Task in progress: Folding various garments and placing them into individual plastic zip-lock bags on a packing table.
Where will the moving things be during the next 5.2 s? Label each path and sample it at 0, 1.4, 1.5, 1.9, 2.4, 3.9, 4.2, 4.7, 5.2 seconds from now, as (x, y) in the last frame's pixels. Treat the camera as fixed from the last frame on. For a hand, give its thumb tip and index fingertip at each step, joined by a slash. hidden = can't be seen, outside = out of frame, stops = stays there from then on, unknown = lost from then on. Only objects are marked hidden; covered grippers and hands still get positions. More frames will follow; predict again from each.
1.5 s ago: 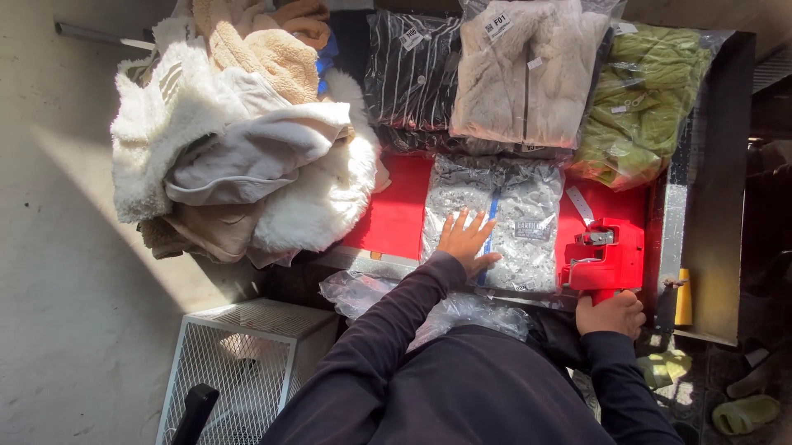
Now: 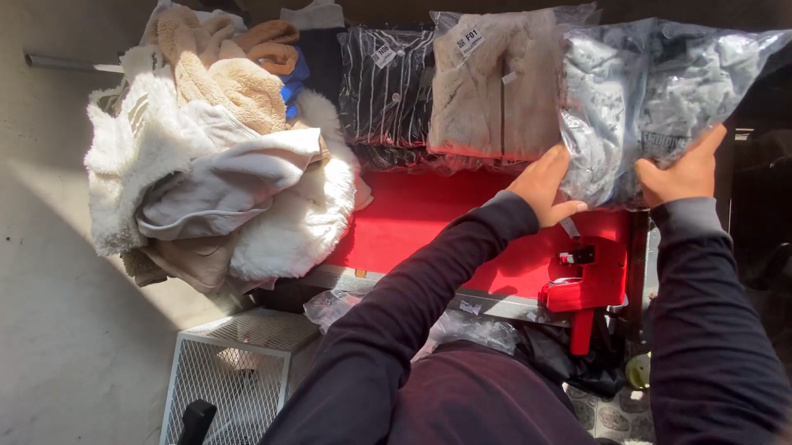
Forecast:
red label gun: (587, 282) (583, 278) (585, 281) (538, 337) (500, 395) stops
fluffy white vest with striped lining: (136, 142) (136, 142) (136, 142) (136, 142) (136, 142) (503, 222) (497, 225) (495, 230) (478, 213)
smooth off-white fleece vest: (230, 183) (222, 187) (225, 182) (253, 184) (371, 217) (239, 129) (190, 130) (215, 143) (215, 143)
left hand: (574, 209)/(565, 149) (309, 181)/(261, 161) (297, 169)/(249, 146) (323, 208)/(324, 199) (463, 261)/(475, 235) (137, 134)/(136, 139) (215, 210)/(153, 194) (411, 232)/(425, 217) (403, 251)/(408, 244)
right hand: (643, 168)/(693, 142) (565, 322)/(605, 301) (561, 333)/(609, 313) (583, 374)/(574, 335) (506, 262)/(469, 235) (491, 276)/(484, 264) (510, 274)/(494, 259) (555, 240)/(532, 217) (554, 289)/(546, 268)

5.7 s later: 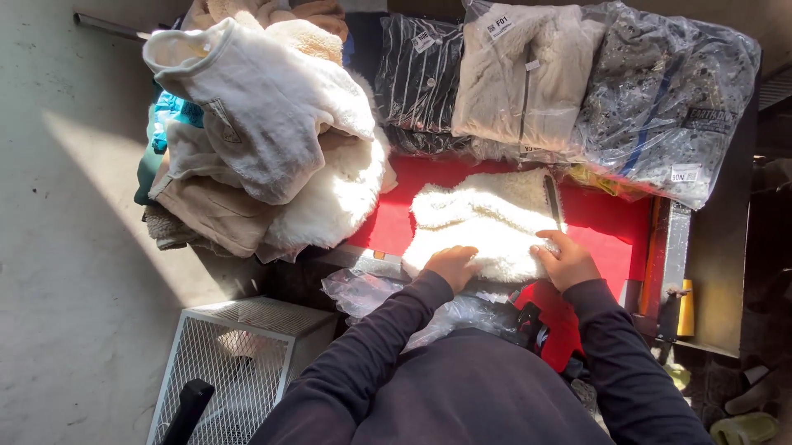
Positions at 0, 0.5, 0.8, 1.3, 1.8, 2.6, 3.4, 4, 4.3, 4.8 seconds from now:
fluffy white vest with striped lining: (488, 225) (487, 221) (493, 228) (501, 227) (489, 232) (456, 239) (490, 215) (539, 221) (498, 221) (508, 215)
left hand: (477, 271)/(475, 249) (468, 251)/(471, 215) (468, 211)/(469, 200) (481, 200)/(489, 188) (451, 224)/(442, 206) (424, 237)/(410, 240) (445, 215)/(420, 176) (502, 224)/(496, 218) (457, 216)/(441, 218) (472, 200)/(459, 198)
right hand: (531, 251)/(538, 236) (503, 231)/(505, 213) (530, 190)/(529, 188) (545, 200)/(540, 196) (514, 253)/(521, 219) (494, 239)/(483, 221) (518, 243)/(515, 234) (569, 232)/(572, 231) (546, 200)/(551, 213) (536, 220)/(553, 225)

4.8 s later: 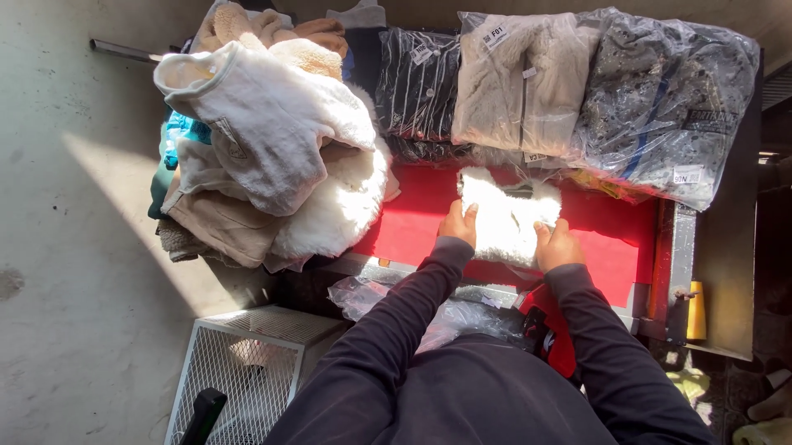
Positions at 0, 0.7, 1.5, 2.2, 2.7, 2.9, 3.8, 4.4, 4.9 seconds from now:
red label gun: (552, 331) (554, 311) (577, 327) (559, 328) stops
fluffy white vest with striped lining: (507, 220) (503, 207) (487, 212) stops
clear plastic bag: hidden hidden (454, 314) (445, 281) (456, 270) (445, 271) (572, 231) (437, 246) (547, 171)
left hand: (472, 207)/(460, 205) (479, 257)/(465, 225) (437, 322)/(430, 312) (459, 241)/(460, 242) (436, 282)/(423, 248) (427, 261)/(424, 247) (407, 320)/(419, 314) (436, 206)/(425, 178) (453, 220)/(455, 214)
right hand: (537, 225)/(555, 229) (523, 322)/(535, 272) (575, 297)/(605, 282) (463, 276)/(464, 279) (513, 256)/(503, 234) (493, 267)/(475, 244) (689, 213)/(689, 215) (474, 310)/(493, 242) (577, 187)/(581, 187)

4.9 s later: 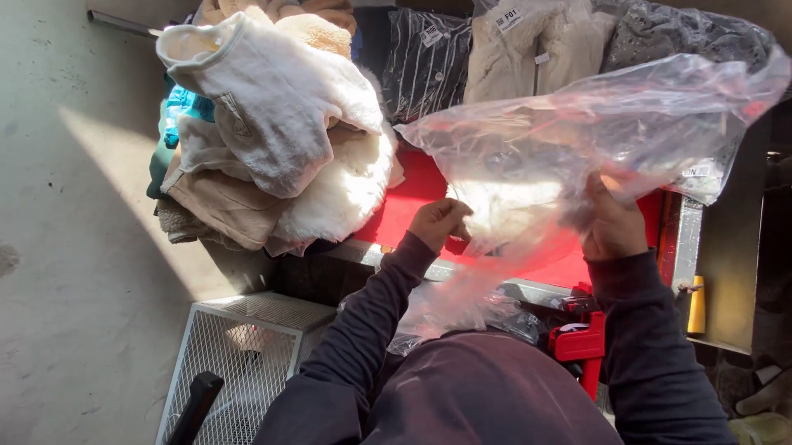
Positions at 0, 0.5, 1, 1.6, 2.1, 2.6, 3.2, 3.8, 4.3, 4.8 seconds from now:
fluffy white vest with striped lining: (507, 210) (504, 210) (591, 219) (509, 212) (516, 215) (497, 214) (499, 217) (498, 202) (543, 208) (521, 254)
clear plastic bag: (569, 155) (465, 191) (449, 170) (476, 158) (455, 170) (455, 170) (455, 170) (457, 204) (467, 191) (482, 185)
left hand: (461, 207)/(463, 201) (422, 241)/(400, 227) (437, 237)/(439, 202) (435, 210)/(443, 213) (485, 218)/(475, 205) (469, 208)/(449, 206) (468, 244)/(447, 220) (456, 290)/(454, 281) (456, 235)/(450, 244) (467, 212)/(466, 209)
right hand: (590, 176)/(594, 176) (532, 212)/(557, 208) (625, 222)/(632, 214) (543, 230)/(549, 225) (538, 230)/(542, 221) (520, 213)/(555, 197) (516, 240)/(539, 221) (475, 234)/(501, 209) (537, 224)/(545, 207) (523, 272)/(529, 245)

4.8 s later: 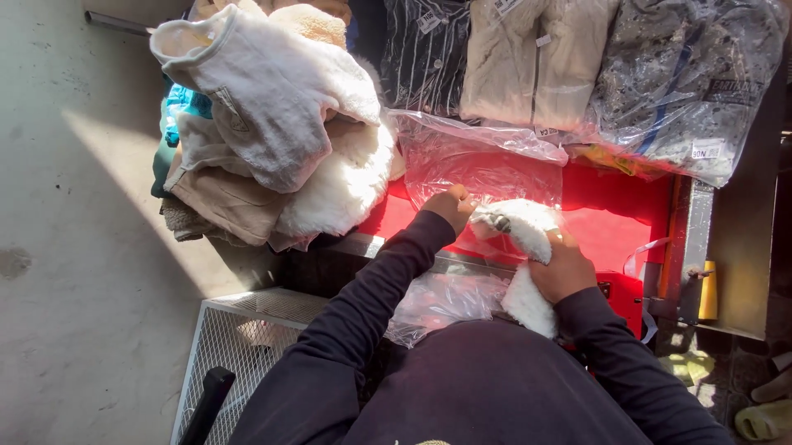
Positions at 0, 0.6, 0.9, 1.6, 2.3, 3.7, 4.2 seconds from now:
fluffy white vest with striped lining: (525, 247) (530, 228) (520, 229) (508, 215) (492, 214) stops
clear plastic bag: (480, 179) (474, 185) (479, 190) (482, 183) (473, 191) (475, 207) (484, 204)
left hand: (469, 205)/(469, 202) (499, 284)/(502, 275) (472, 271)/(473, 257) (466, 253)/(458, 249) (439, 274)/(432, 243) (461, 227)/(429, 202) (511, 267)/(508, 242)
right hand: (528, 265)/(534, 237) (545, 221)/(567, 215) (536, 219)/(554, 207) (507, 244)/(516, 233) (507, 236)/(517, 215) (473, 252)/(478, 210) (548, 207)/(504, 224)

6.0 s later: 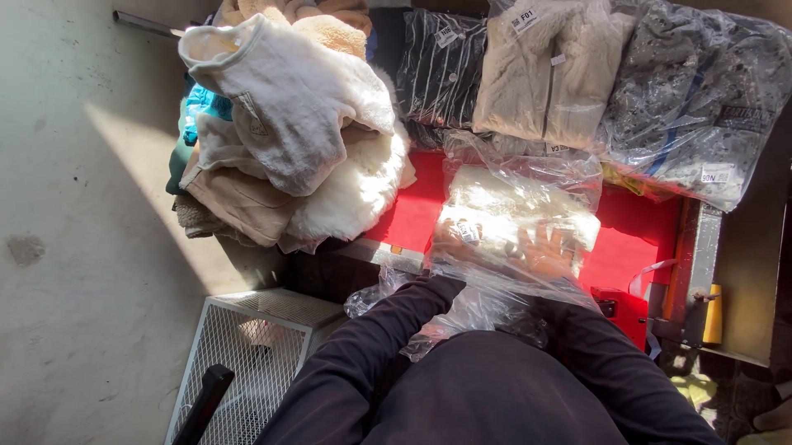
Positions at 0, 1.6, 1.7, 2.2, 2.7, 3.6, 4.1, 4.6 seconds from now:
fluffy white vest with striped lining: (517, 222) (514, 231) (508, 227) (501, 228) (513, 223) (507, 229) (504, 230) (514, 231)
clear plastic bag: (517, 220) (514, 224) (511, 224) (501, 228) (518, 230) (512, 234) (506, 237) (512, 233)
left hand: (434, 233)/(454, 220) (449, 272)/(456, 272) (458, 261)/(449, 272) (462, 265)/(454, 269) (479, 242)/(525, 266) (520, 334)/(520, 299) (508, 281)/(504, 277) (434, 280)/(426, 282)
right hand: (506, 260)/(516, 229) (558, 237)/(561, 219) (553, 232)/(557, 214) (539, 236)/(558, 216) (511, 227)/(544, 207) (539, 220)/(554, 233) (534, 226)/(549, 221) (544, 236)/(536, 218)

